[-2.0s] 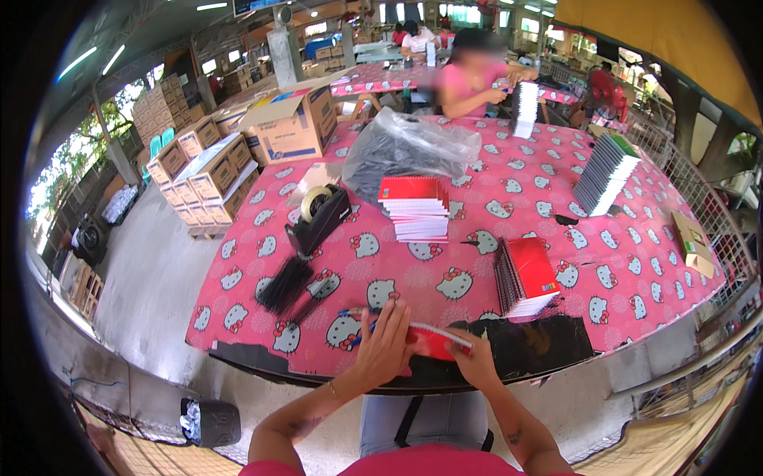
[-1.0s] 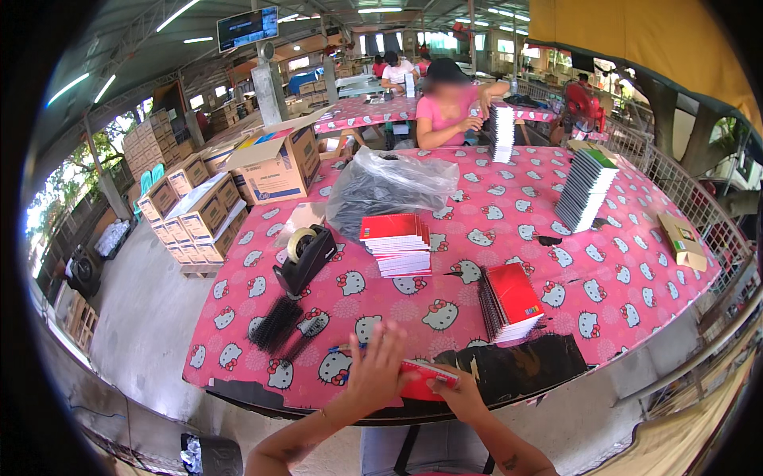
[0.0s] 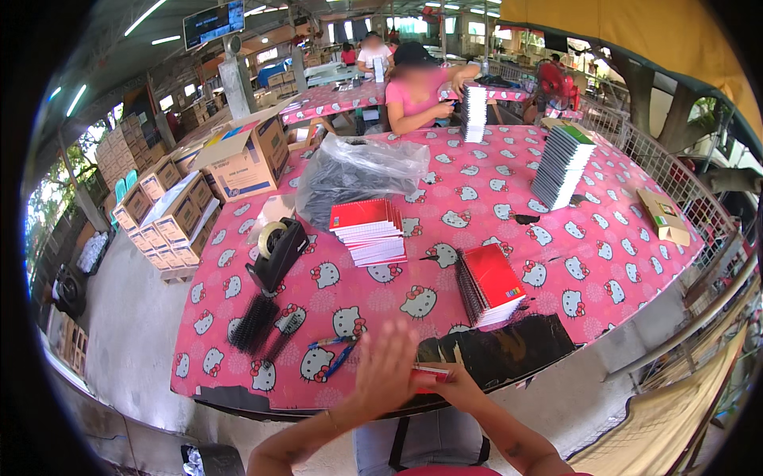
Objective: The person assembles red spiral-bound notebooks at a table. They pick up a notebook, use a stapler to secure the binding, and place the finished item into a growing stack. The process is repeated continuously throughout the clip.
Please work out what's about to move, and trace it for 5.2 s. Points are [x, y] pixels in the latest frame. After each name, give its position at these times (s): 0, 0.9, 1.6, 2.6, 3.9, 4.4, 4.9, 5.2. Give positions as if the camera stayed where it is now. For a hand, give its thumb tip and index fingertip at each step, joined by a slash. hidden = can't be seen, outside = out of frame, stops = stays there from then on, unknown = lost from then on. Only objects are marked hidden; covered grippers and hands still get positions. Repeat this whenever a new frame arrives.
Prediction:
red spiral notebook: [424, 377] [421, 354] [401, 361] [397, 357] [492, 275] [495, 264] [495, 269] [495, 271]
blue-handled pliers: [337, 351] [337, 351] [337, 351] [370, 380] [332, 364] stops
left hand: [436, 387]/[415, 342] [435, 379]/[419, 342] [396, 361]/[396, 342] [368, 368]/[382, 367] [458, 280]/[454, 262] [475, 246]/[472, 246] [484, 268]/[463, 265] [446, 257]/[428, 243]
right hand: [422, 379]/[414, 366] [414, 390]/[423, 354] [408, 367]/[404, 352] [402, 353]/[401, 344] [505, 265]/[513, 249] [470, 280]/[481, 272] [503, 261]/[502, 245] [536, 246]/[525, 239]

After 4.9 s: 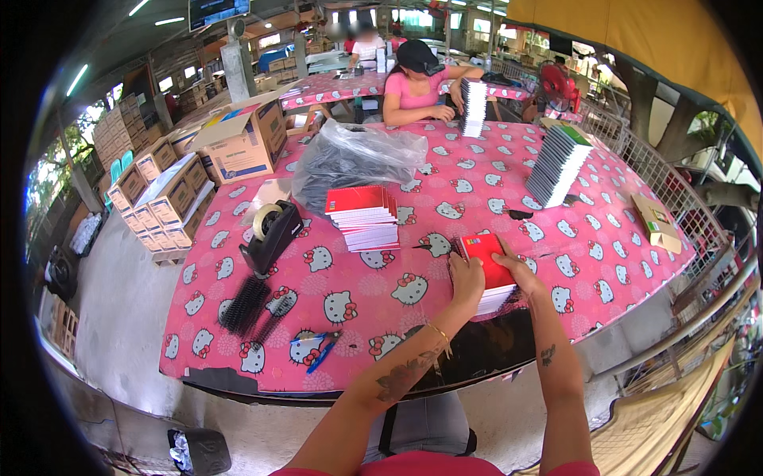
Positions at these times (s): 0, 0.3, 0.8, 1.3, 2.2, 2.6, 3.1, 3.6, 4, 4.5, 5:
stack of unbound red notebooks: [362, 214] [362, 214] [365, 216] [352, 215] [345, 216] [349, 215] [351, 219] [343, 220] [353, 215] [341, 223] [351, 219]
left hand: [476, 259]/[456, 255] [440, 246]/[423, 232] [357, 220]/[358, 205] [338, 200]/[336, 204] [328, 205]/[330, 211] [328, 206]/[331, 211] [328, 209]/[330, 215] [321, 209]/[325, 211] [325, 207]/[328, 212] [324, 211]/[326, 219] [327, 210]/[331, 218]
right hand: [496, 254]/[496, 238] [530, 240]/[519, 234] [450, 302]/[447, 277] [363, 236]/[385, 217] [372, 244]/[382, 224] [371, 249]/[381, 227] [375, 257]/[384, 234] [382, 239]/[383, 232] [377, 239]/[390, 229] [377, 242]/[387, 235] [390, 237]/[389, 240]

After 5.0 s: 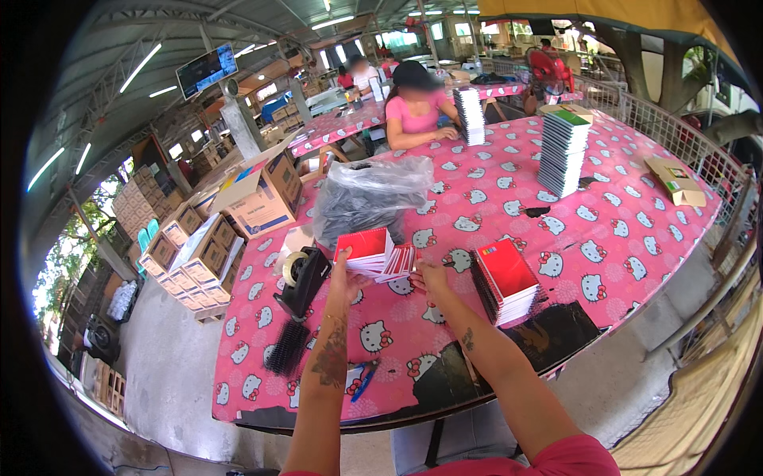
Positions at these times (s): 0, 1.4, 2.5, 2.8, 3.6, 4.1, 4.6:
stack of unbound red notebooks: [370, 253] [365, 259] [366, 294] [366, 308] [410, 332] [410, 330] [406, 327]
left hand: [345, 250]/[352, 257] [341, 255]/[348, 260] [342, 288]/[344, 278] [347, 303]/[355, 292] [424, 351]/[420, 286] [421, 352]/[413, 292] [429, 327]/[409, 290]
right hand: [411, 263]/[412, 265] [404, 275]/[411, 275] [392, 297]/[394, 288] [403, 311]/[400, 297] [429, 356]/[434, 284] [428, 352]/[431, 284] [427, 353]/[427, 284]

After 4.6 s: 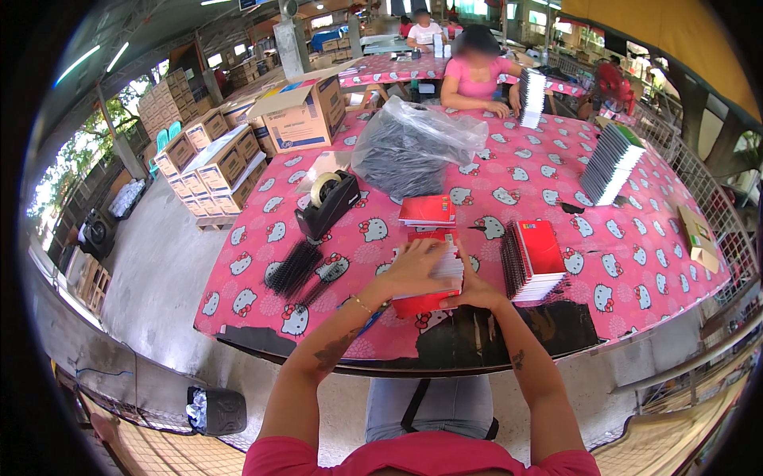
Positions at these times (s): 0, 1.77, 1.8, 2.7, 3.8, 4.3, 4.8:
stack of unbound red notebooks: [428, 276] [413, 276] [413, 277] [424, 278] [428, 275] [424, 246] [429, 245]
left hand: [452, 282]/[441, 240] [405, 240]/[414, 230] [405, 240]/[413, 231] [393, 269]/[395, 238] [412, 313]/[394, 248] [412, 233]/[405, 249] [416, 257]/[424, 243]
right hand: [441, 308]/[458, 240] [424, 313]/[448, 242] [423, 314]/[448, 242] [430, 309]/[457, 247] [437, 311]/[453, 248] [438, 226]/[445, 248] [484, 247]/[479, 241]

